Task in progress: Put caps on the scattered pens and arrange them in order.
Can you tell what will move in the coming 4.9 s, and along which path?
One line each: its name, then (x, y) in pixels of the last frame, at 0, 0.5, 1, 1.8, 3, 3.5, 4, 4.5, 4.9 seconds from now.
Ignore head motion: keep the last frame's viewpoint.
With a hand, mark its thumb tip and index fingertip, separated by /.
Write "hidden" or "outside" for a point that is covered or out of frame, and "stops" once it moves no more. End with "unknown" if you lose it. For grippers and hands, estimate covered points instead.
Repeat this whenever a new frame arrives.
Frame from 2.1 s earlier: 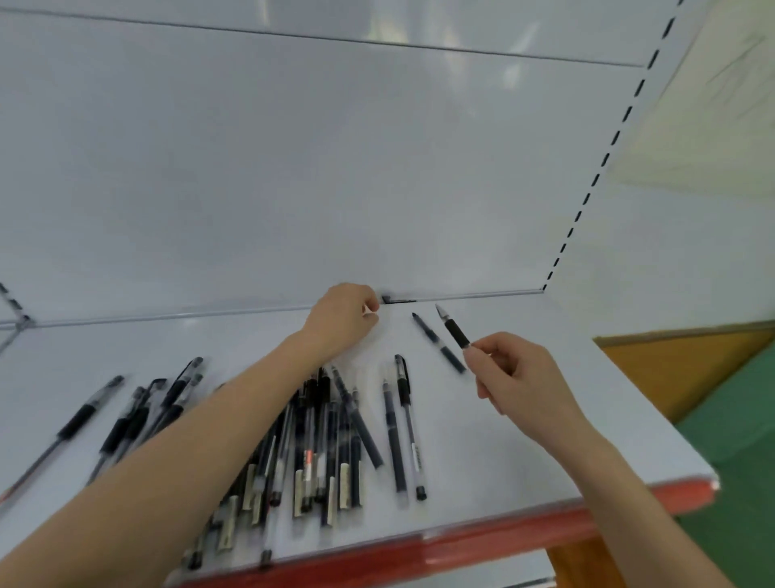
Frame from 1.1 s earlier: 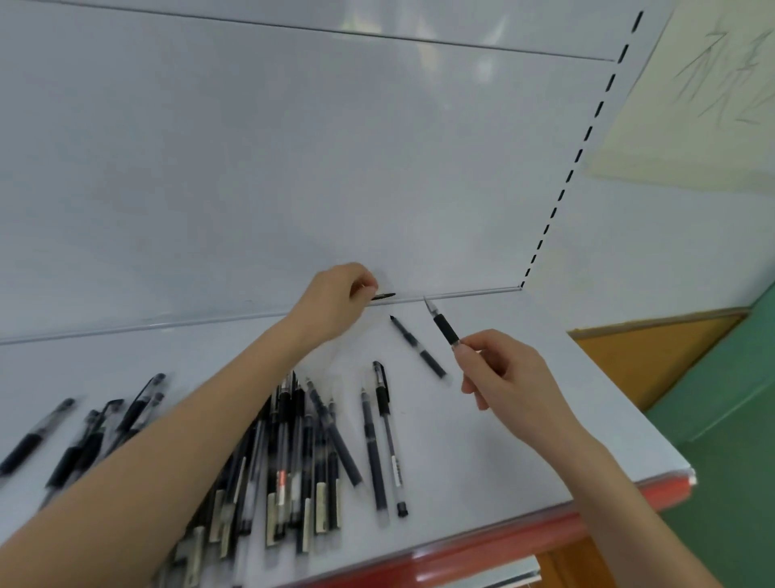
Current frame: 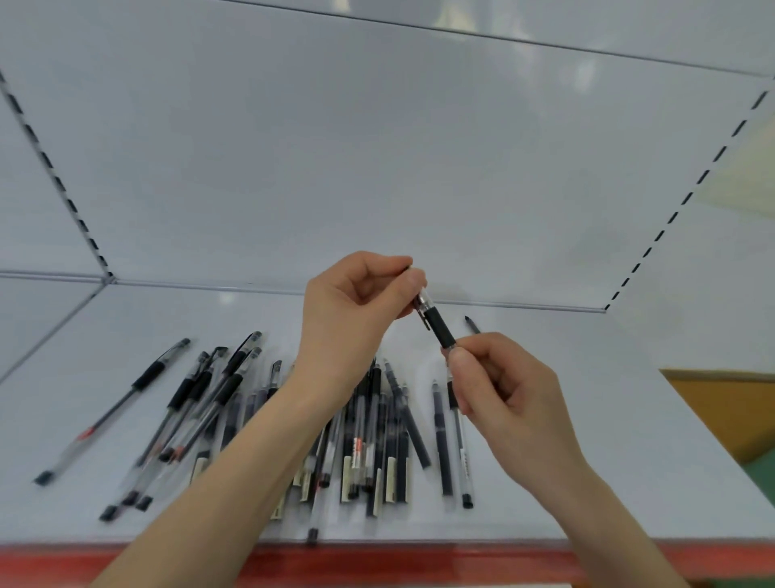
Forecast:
black-grip gel pen with orange label: (460, 361) (467, 389) (426, 432) (417, 425) stops
pen cap with black clip: (420, 303) (425, 327) (405, 368) (407, 359) stops
dark rollerball pen: (473, 327) (473, 327) (489, 350) (527, 328) (447, 352) (433, 363) (374, 408) (363, 420) hidden
clear pen cap: hidden hidden hidden (428, 309) (369, 296) (400, 301) (372, 349) (346, 365) hidden
black-grip gel pen: (461, 444) (461, 444) (461, 444) (461, 444) (461, 444) (461, 444) (461, 444) (458, 430) (437, 431)
large bunch of black pens: (333, 443) (333, 443) (333, 443) (333, 443) (333, 443) (333, 443) (333, 443) (333, 443) (325, 427)
left hand: (418, 272)/(418, 266) (425, 299)/(421, 299) (417, 343)/(407, 344) (445, 310)/(447, 306) (373, 296)/(387, 278) (394, 281)/(404, 267) (376, 321)/(374, 317) (351, 333)/(347, 336) (359, 354)/(319, 343)
right hand: (450, 353)/(440, 367) (459, 363)/(449, 392) (494, 362)/(499, 362) (524, 352)/(521, 349) (463, 364)/(451, 374) (428, 369)/(425, 396) (479, 371)/(488, 391) (435, 412)/(448, 401) (422, 410)/(434, 410)

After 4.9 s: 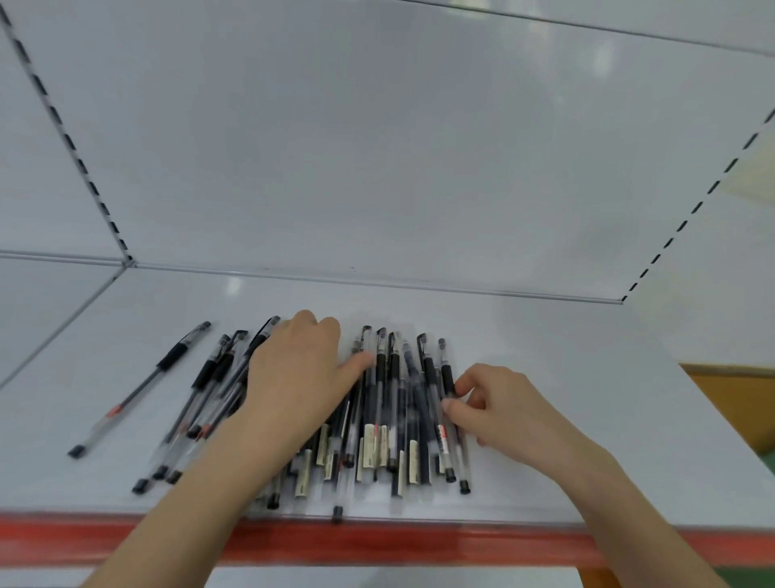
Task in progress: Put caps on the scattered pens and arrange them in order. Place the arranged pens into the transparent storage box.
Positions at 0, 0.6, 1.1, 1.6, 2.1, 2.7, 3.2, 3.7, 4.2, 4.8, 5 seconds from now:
black-grip gel pen: (454, 416) (437, 406) (449, 407) (466, 348) (177, 412) hidden hidden hidden hidden outside outside
large bunch of black pens: (339, 412) (338, 415) (320, 393) (306, 329) (210, 406) hidden hidden hidden hidden outside outside
left hand: (376, 339)/(335, 328) (370, 376)/(341, 360) (347, 372)/(326, 365) (333, 304)/(325, 313) (242, 361)/(249, 352) unknown
right hand: (438, 396)/(449, 395) (414, 389)/(433, 383) (431, 387)/(452, 381) (448, 327)/(448, 328) (266, 338)/(261, 320) unknown

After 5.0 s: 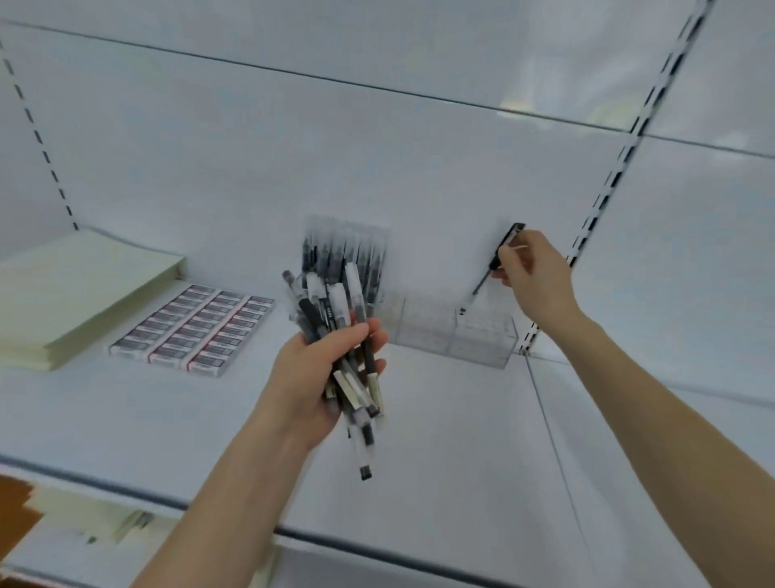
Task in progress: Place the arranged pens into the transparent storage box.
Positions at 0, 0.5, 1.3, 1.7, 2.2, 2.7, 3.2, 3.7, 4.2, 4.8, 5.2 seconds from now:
black-grip gel pen: (492, 268) (471, 286) (465, 269) stops
large bunch of black pens: (343, 358) (349, 331) (329, 334) (305, 337) (313, 338) (315, 340) (321, 343) (308, 343) (314, 346) (313, 341) (297, 346)
dark rollerball pen: hidden hidden (423, 284) (410, 246) (395, 270) (389, 271) (389, 271) (389, 271) (389, 271) hidden hidden
dark rollerball pen: hidden hidden hidden hidden (336, 347) (339, 350) (418, 283) (417, 251) (404, 278) hidden hidden
dark rollerball pen: hidden hidden hidden hidden hidden hidden hidden (330, 336) (341, 328) (406, 272) (401, 277)
left hand: (365, 329)/(375, 319) (379, 310)/(382, 300) (364, 318)/(368, 306) (331, 311)/(338, 306) (336, 308)/(346, 307) (339, 311)/(350, 308) (354, 318)/(359, 312) (332, 320)/(338, 316) (339, 318)/(344, 310) (340, 315)/(339, 308) (322, 312)/(332, 314)
right hand: (505, 246)/(505, 246) (472, 271)/(479, 271) (450, 245)/(450, 254) (430, 218)/(435, 217) (407, 243)/(414, 245) (400, 254)/(403, 262) (443, 229)/(446, 242) (431, 211)/(436, 218) (414, 252)/(420, 262) (434, 226)/(433, 228) (403, 237)/(402, 240)

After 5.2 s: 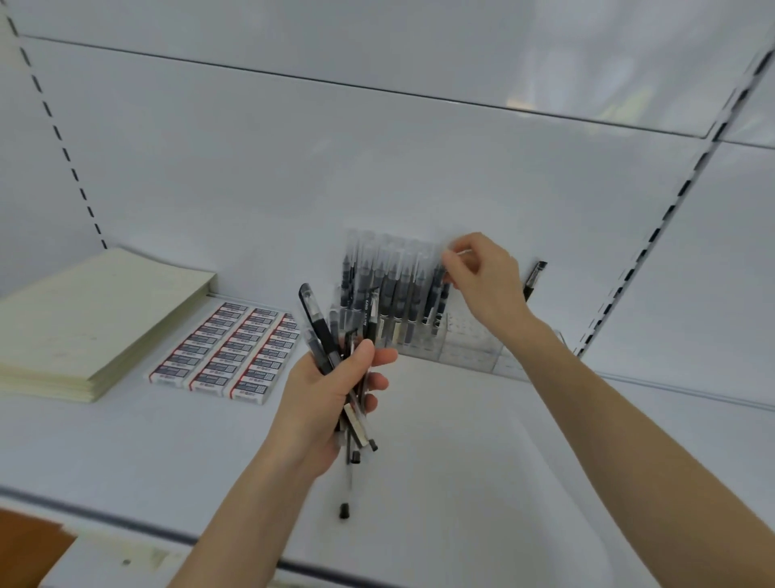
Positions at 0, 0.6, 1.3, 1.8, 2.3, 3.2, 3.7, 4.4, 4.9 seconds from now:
large bunch of black pens: (344, 378) (398, 362) (439, 356) (435, 362) (451, 364) (446, 372) (431, 374) (356, 372) (369, 370)
black-grip gel pen: hidden (443, 351) (577, 284) (558, 294) stops
black-grip gel pen: hidden hidden (467, 403) (469, 412) (527, 355) (553, 309) (566, 294) stops
dark rollerball pen: hidden hidden hidden hidden (470, 346) (473, 368) (494, 343) (447, 275) (433, 302)
black-grip gel pen: hidden hidden hidden hidden (457, 361) (451, 366) (442, 366) (366, 360) (388, 355)
dark rollerball pen: hidden hidden hidden (420, 362) (444, 367) (432, 376) (426, 375) (350, 381) (363, 379)
left hand: (369, 340)/(379, 342) (434, 334)/(438, 336) (473, 339)/(483, 325) (463, 338)/(470, 333) (487, 348)/(488, 350) (473, 353)/(479, 355) (463, 349)/(472, 354) (374, 346)/(380, 353) (392, 343)/(396, 345)
right hand: (445, 252)/(444, 256) (438, 307)/(435, 311) (577, 262)/(576, 262) (540, 296)/(534, 304) (557, 297)/(559, 305) (567, 281)/(575, 283) (519, 294)/(516, 302) (459, 233)/(461, 237) (434, 275)/(442, 273)

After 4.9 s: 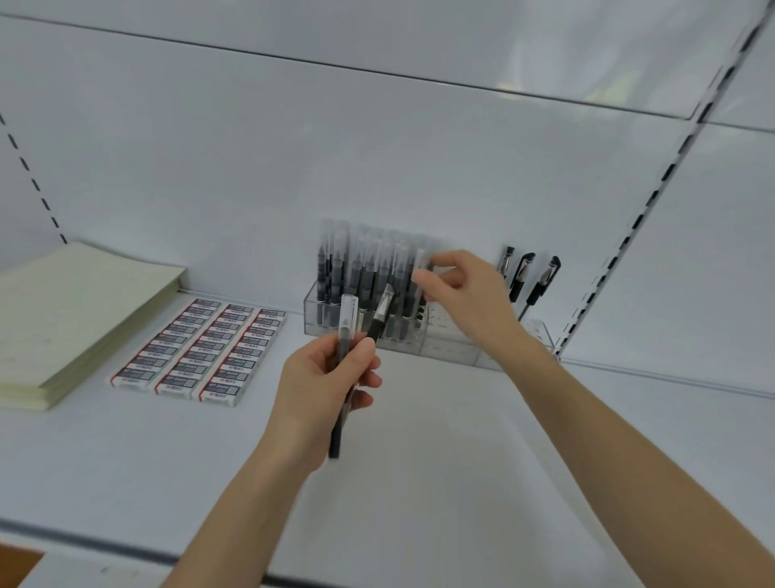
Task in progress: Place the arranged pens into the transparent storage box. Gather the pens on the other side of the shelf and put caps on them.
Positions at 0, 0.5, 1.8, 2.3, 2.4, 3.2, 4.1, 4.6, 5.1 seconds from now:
black-grip gel pen: (366, 352) (512, 308) (551, 295) (551, 295) (551, 295) (551, 295) hidden hidden hidden
dark rollerball pen: (341, 377) (414, 360) (465, 337) (440, 274) (429, 289) hidden hidden hidden hidden
left hand: (372, 339)/(376, 341) (430, 326)/(446, 333) (433, 366)/(442, 353) (393, 417)/(383, 381) (392, 416)/(383, 381) (464, 449)/(459, 397) unknown
right hand: (416, 266)/(425, 264) (550, 271)/(553, 275) (489, 287)/(485, 294) (455, 234)/(454, 244) (443, 250)/(441, 260) (652, 462)/(654, 430) unknown

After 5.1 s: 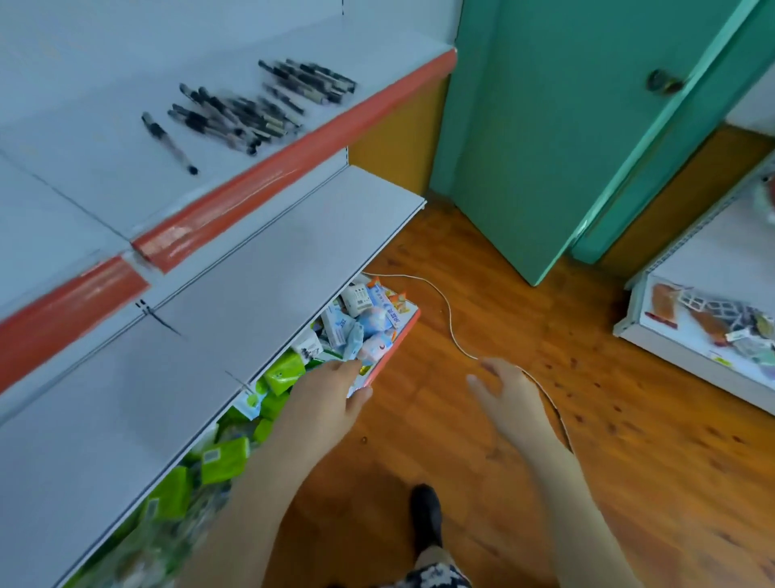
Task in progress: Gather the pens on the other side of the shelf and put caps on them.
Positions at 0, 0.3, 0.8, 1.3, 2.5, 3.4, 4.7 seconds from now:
small bunch of black pens: (218, 124) (218, 124) (218, 124) (218, 124) (237, 117) (223, 101) outside
dark rollerball pen: hidden hidden hidden hidden (279, 88) (270, 48) hidden
left hand: (371, 381)/(367, 353) (410, 297)/(395, 286) (369, 192)/(350, 176) (256, 113)/(228, 104) (234, 110)/(214, 94) (231, 86)/(222, 75) unknown
right hand: (469, 374)/(479, 357) (477, 268)/(480, 256) (405, 144)/(399, 132) (309, 82)/(299, 74) (259, 81)/(268, 86) (252, 37)/(258, 33) unknown

